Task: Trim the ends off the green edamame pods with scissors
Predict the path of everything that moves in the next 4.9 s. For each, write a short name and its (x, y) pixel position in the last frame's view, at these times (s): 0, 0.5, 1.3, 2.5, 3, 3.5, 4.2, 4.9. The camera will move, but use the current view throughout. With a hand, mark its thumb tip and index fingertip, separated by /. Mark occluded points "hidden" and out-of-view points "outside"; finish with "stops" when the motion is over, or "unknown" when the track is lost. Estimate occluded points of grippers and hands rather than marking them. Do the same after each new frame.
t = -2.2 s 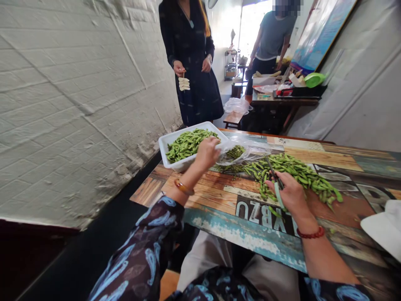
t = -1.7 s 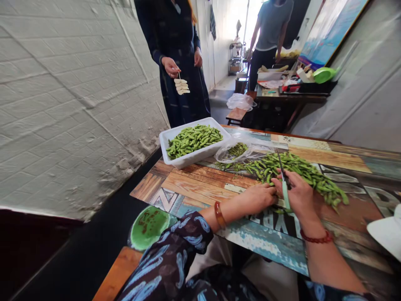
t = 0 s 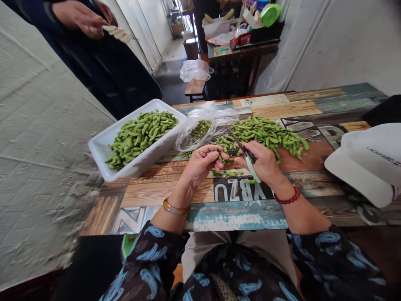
scissors with pale green handles: (245, 154) (248, 151) (249, 149) (235, 159) (236, 160) stops
handful of green edamame pods: (220, 156) (218, 157) hidden (219, 158) (219, 155) (216, 147) (224, 156) (219, 150)
left hand: (222, 153)/(222, 151) (219, 154)/(225, 152) (216, 172)/(218, 173) (226, 156)/(226, 156) (227, 155)/(224, 157) (217, 149)/(212, 147) (225, 155)/(220, 154) (222, 151)/(217, 149)
right hand: (235, 160)/(237, 147) (237, 157)/(239, 145) (239, 155)/(241, 143) (229, 174)/(228, 155) (231, 169)/(231, 158) (230, 168)/(232, 151) (230, 171)/(230, 155) (233, 165)/(233, 155)

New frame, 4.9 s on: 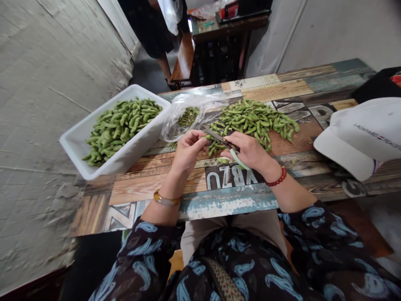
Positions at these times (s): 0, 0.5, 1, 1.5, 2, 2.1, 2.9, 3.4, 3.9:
scissors with pale green handles: (227, 145) (236, 133) (231, 138) (232, 137) (223, 145) (224, 146) (228, 149) (228, 141) (224, 144)
left hand: (209, 139)/(205, 138) (207, 141)/(208, 142) (206, 149)/(210, 149) (211, 141)/(210, 141) (213, 143)/(212, 143) (214, 144)/(213, 145) (213, 145)/(211, 147) (208, 140)/(202, 139) (212, 142)/(206, 142)
right hand: (223, 153)/(222, 142) (227, 142)/(229, 131) (223, 144)/(225, 133) (223, 146)/(226, 135) (221, 160)/(217, 142) (221, 160)/(217, 142) (224, 159)/(222, 149) (222, 154)/(221, 138) (220, 158)/(217, 141)

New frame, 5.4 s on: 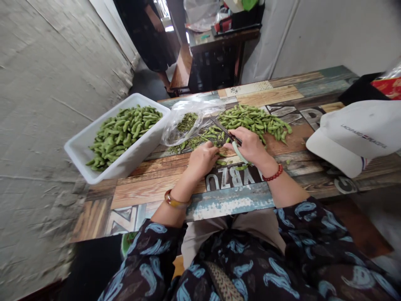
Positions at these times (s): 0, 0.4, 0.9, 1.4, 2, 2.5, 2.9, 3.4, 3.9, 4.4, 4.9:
scissors with pale green handles: (231, 138) (230, 144) (224, 148) (225, 150) (226, 151) (231, 144) (226, 147) (222, 148) (223, 149) (233, 141) (239, 133)
handful of green edamame pods: hidden (206, 138) (203, 145) (202, 145) (203, 146) (204, 141) (205, 144) (200, 146) (203, 144) (195, 147) (199, 144)
left hand: (218, 155)/(218, 156) (209, 142)/(206, 143) (211, 145)/(212, 145) (212, 146)/(213, 146) (213, 147)/(213, 147) (208, 144)/(202, 145) (206, 144)/(202, 142) (210, 145)/(206, 144) (210, 144)/(205, 144) (199, 141)/(195, 141) (207, 137)/(206, 137)
right hand: (224, 145)/(225, 134) (221, 153)/(221, 139) (220, 161)/(217, 145) (220, 161)/(219, 149) (223, 160)/(220, 150) (224, 151)/(224, 143) (220, 158)/(219, 144) (219, 162)/(216, 145) (220, 159)/(218, 149) (225, 147)/(225, 137) (229, 136)/(231, 127)

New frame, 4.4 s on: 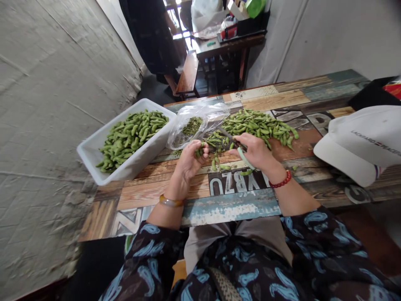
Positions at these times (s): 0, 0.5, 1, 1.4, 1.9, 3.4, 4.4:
scissors with pale green handles: (237, 145) (244, 138) (243, 135) (238, 141) (233, 147) (228, 152) (228, 150)
handful of green edamame pods: (200, 151) (204, 148) (208, 144) (211, 145) (198, 146) (205, 148) (205, 147)
left hand: (204, 145)/(200, 145) (212, 141)/(210, 141) (219, 146)/(213, 146) (222, 146)/(221, 142) (213, 144)/(206, 145) (217, 146)/(212, 149) (213, 143)/(206, 145)
right hand: (229, 152)/(230, 142) (234, 141)/(236, 132) (234, 140)/(235, 131) (229, 148)/(231, 136) (226, 157)/(225, 142) (222, 160)/(223, 151) (220, 163)/(222, 148)

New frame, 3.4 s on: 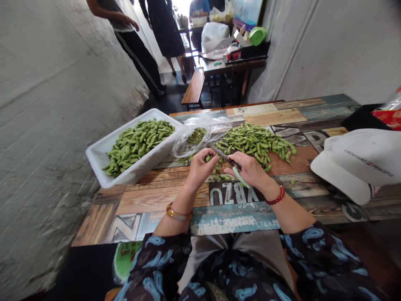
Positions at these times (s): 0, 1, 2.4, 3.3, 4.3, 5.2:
scissors with pale green handles: (230, 162) (231, 160) (247, 153) (238, 156) (230, 160) (229, 159)
left hand: (220, 157)/(216, 159) (217, 154)/(210, 155) (220, 170)/(218, 169) (218, 155)/(216, 153) (221, 156)/(218, 159) (217, 154)/(211, 153)
right hand: (225, 170)/(226, 161) (222, 173)/(224, 158) (236, 153)/(238, 147) (229, 164)/(230, 152) (224, 172)/(225, 161) (222, 172)/(225, 157)

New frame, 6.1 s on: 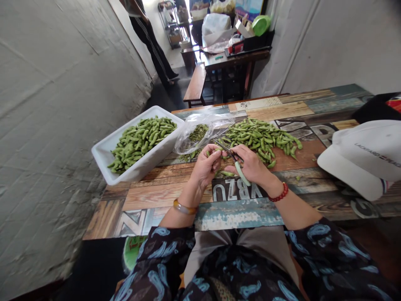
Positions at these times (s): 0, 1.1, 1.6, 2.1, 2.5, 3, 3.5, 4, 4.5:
scissors with pale green handles: (233, 156) (247, 148) (247, 148) (245, 148) (237, 154) (231, 157) (231, 159) (235, 155) (232, 154)
left hand: (224, 151)/(218, 151) (220, 173)/(217, 173) (218, 160)/(217, 163) (226, 160)/(222, 161) (220, 150)/(216, 150) (225, 153)/(220, 155) (223, 154)/(219, 157) (220, 152)/(215, 152) (217, 149)/(210, 150)
right hand: (224, 169)/(227, 154) (237, 150)/(240, 144) (236, 151)/(239, 145) (235, 152)/(238, 146) (229, 164)/(231, 151) (226, 172)/(227, 158) (228, 169)/(229, 161) (229, 164)/(230, 155) (227, 168)/(228, 154)

